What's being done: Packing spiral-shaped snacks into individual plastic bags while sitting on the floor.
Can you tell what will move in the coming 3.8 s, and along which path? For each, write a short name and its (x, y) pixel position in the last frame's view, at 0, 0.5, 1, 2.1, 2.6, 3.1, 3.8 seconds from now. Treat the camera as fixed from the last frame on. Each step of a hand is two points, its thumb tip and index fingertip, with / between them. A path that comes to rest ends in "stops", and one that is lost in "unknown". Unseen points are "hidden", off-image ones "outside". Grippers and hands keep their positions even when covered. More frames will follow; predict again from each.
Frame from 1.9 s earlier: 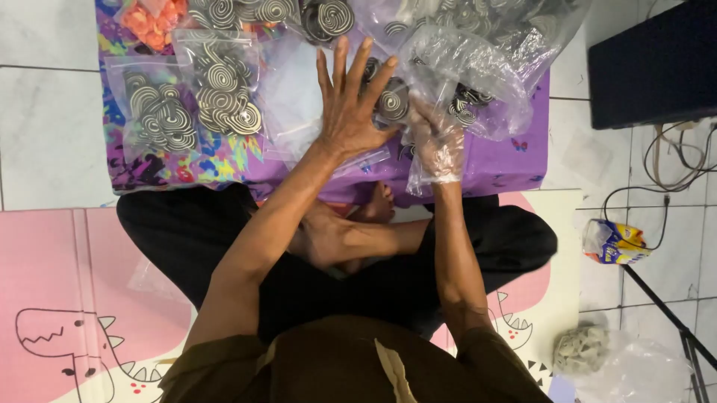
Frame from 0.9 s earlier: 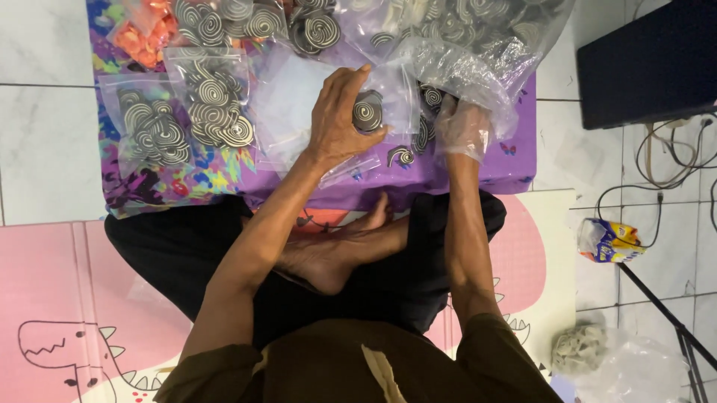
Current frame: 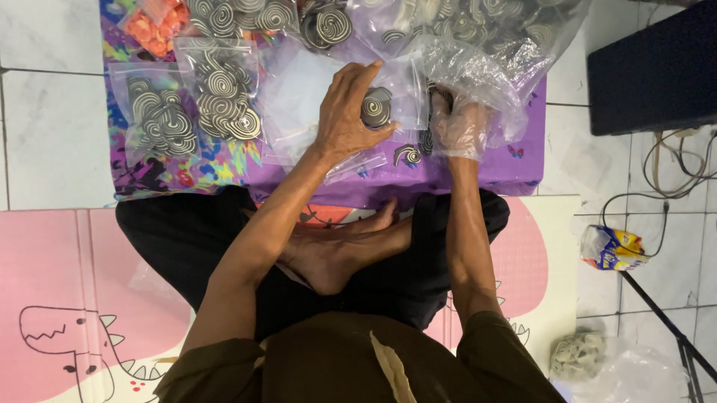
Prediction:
small clear zip bag of spiral snacks: (388, 104) (387, 104) (388, 102) (387, 106) (383, 107) (386, 104) (377, 94)
black and white spiral snack: hidden hidden hidden (426, 94) (394, 90) (380, 99) hidden
left hand: (398, 124)/(376, 64) (397, 122)/(376, 64) (398, 123)/(376, 64) (396, 122)/(378, 69) (400, 123)/(376, 69) (402, 122)/(371, 68) (383, 122)/(341, 55)
right hand: (438, 95)/(436, 90) (434, 83)/(447, 91) (447, 98)/(453, 101) (445, 102)/(442, 102) (395, 119)/(411, 88) (396, 123)/(409, 90) (417, 112)/(416, 100)

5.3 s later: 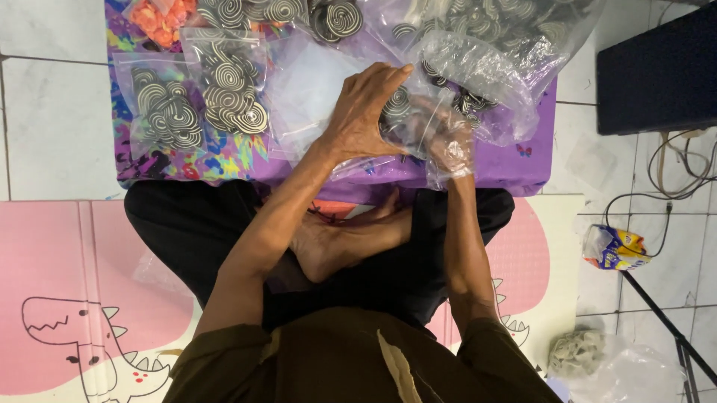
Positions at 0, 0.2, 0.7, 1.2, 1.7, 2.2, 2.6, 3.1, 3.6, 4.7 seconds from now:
small clear zip bag of spiral snacks: (403, 112) (405, 114) (405, 112) (404, 111) (399, 101) stops
black and white spiral snack: hidden hidden hidden hidden hidden hidden hidden (456, 107) (406, 109) (404, 109)
left hand: (416, 158)/(405, 70) (412, 162)/(408, 72) (410, 140)/(400, 69) (420, 146)/(401, 67) (412, 126)/(391, 65) (411, 123)/(391, 64) (411, 119)/(389, 62) (409, 120)/(387, 60) (397, 115)/(388, 60) (399, 117)/(385, 61)
right hand: (425, 120)/(414, 101) (431, 119)/(416, 106) (411, 127)/(415, 98) (446, 177)/(435, 112) (448, 118)/(443, 109) (452, 93)/(450, 103) (455, 81)/(449, 95) (464, 117)/(467, 119) (456, 121)/(451, 106) (469, 73)/(483, 75)

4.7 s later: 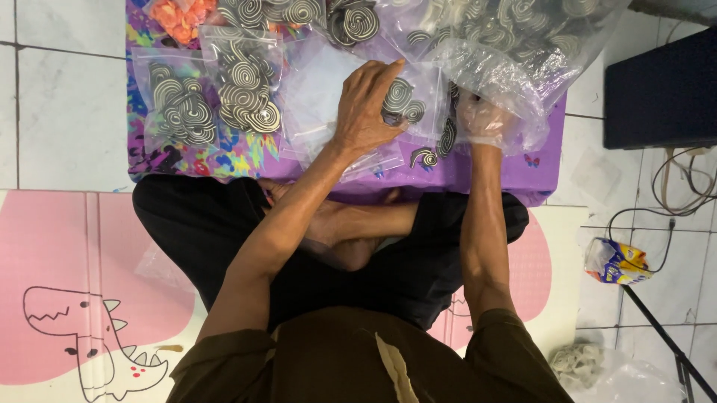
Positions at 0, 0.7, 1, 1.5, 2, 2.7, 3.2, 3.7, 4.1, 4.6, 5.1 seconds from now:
small clear zip bag of spiral snacks: (406, 101) (406, 100) (405, 98) (405, 99) (406, 101) (408, 99) (409, 100) (402, 113) stops
black and white spiral snack: hidden hidden hidden (464, 115) (450, 106) (422, 108) (439, 103) (433, 116) (427, 117) (420, 118) hidden
left hand: (409, 119)/(398, 63) (415, 120)/(399, 61) (411, 118)/(394, 61) (408, 118)/(394, 60) (410, 123)/(398, 62) (415, 111)/(388, 57) (398, 103)/(362, 38) (392, 93)/(387, 65) (384, 87)/(385, 70) (382, 84)/(383, 70) (386, 87)/(388, 77)
right hand: (480, 79)/(494, 81) (477, 93)/(489, 98) (468, 98)/(467, 101) (479, 117)/(485, 113) (461, 104)/(461, 111) (432, 114)/(431, 112) (442, 119)/(459, 97) (429, 117)/(434, 103) (424, 130)/(439, 104) (433, 127)/(430, 118) (425, 124)/(423, 120)

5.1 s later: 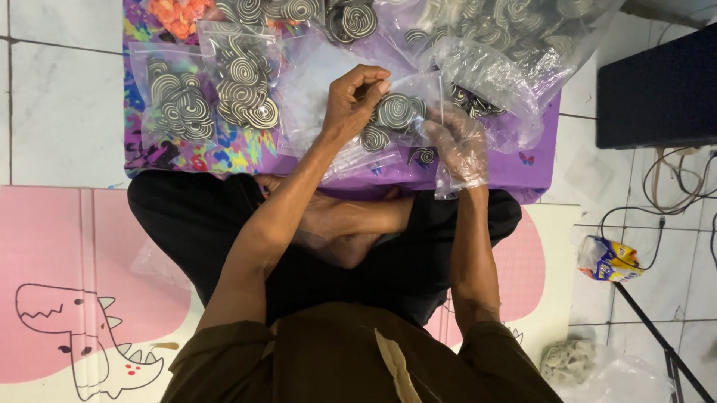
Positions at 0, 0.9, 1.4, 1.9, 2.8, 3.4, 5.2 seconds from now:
small clear zip bag of spiral snacks: (399, 113) (403, 98) (409, 105) (408, 103) (415, 118) (404, 122) (395, 105)
left hand: (387, 86)/(389, 75) (380, 80)/(389, 72) (385, 89)/(391, 73) (391, 90)/(396, 75) (395, 158)/(396, 101) (415, 162)/(435, 81) (421, 146)/(406, 66)
right hand: (427, 122)/(424, 118) (443, 105)/(437, 103) (456, 108)/(452, 101) (468, 82)/(467, 79) (437, 121)/(436, 107) (430, 125)/(431, 120) (466, 93)/(464, 93)

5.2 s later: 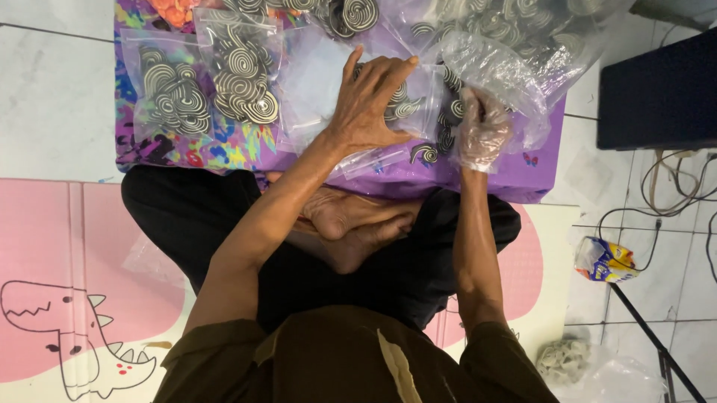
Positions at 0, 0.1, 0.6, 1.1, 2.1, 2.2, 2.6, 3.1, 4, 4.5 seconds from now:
small clear zip bag of spiral snacks: (399, 101) (402, 100) (401, 96) (399, 92) (392, 88) (397, 85) (379, 116) (368, 121) (360, 124) (359, 126)
dark-rimmed spiral snack: (458, 107) (464, 111) (439, 105) (416, 86) (399, 87) (408, 85) (393, 106) (377, 110) (368, 115) (362, 116)
left hand: (424, 143)/(412, 60) (427, 145)/(412, 59) (425, 134)/(411, 58) (425, 138)/(413, 60) (430, 125)/(397, 48) (424, 131)/(403, 42) (393, 74)/(395, 74) (382, 71)/(379, 75) (385, 79)/(372, 91) (381, 76)/(374, 89)
right hand: (472, 90)/(469, 89) (478, 96)/(472, 93) (443, 109)/(446, 90) (447, 94)/(441, 97) (422, 100)/(418, 108) (433, 98)/(425, 91) (416, 112)/(414, 84) (420, 90)/(407, 94) (406, 91)/(397, 86) (406, 106)/(395, 88)

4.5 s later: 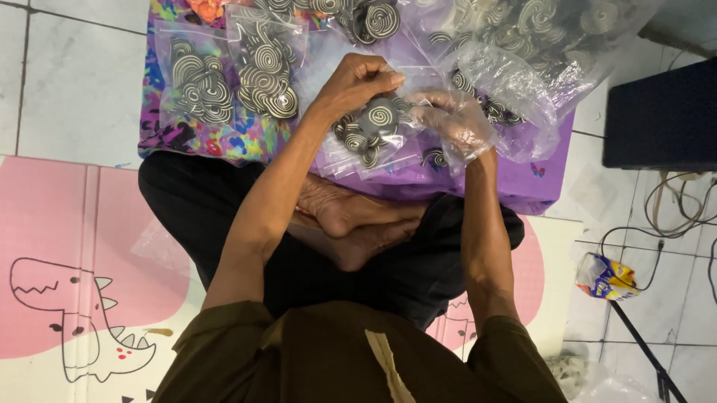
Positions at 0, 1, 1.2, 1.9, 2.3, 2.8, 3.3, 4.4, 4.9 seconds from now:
small clear zip bag of spiral snacks: (375, 125) (377, 126) (376, 128) (371, 131) (373, 132) (374, 133) (379, 124) (376, 132) (381, 112)
left hand: (401, 78)/(392, 91) (401, 98)/(396, 89) (399, 95)/(394, 88) (398, 98)/(401, 80) (395, 94)/(397, 75) (399, 89)/(395, 96) (393, 77)/(393, 80) (399, 93)/(390, 97) (376, 61)/(379, 66)
right hand: (423, 108)/(414, 90) (418, 110)/(425, 124) (412, 103)/(424, 125) (402, 100)/(406, 110) (400, 99)/(400, 105) (408, 94)/(403, 101) (422, 104)/(425, 117) (416, 122)/(416, 123) (392, 127)/(417, 91)

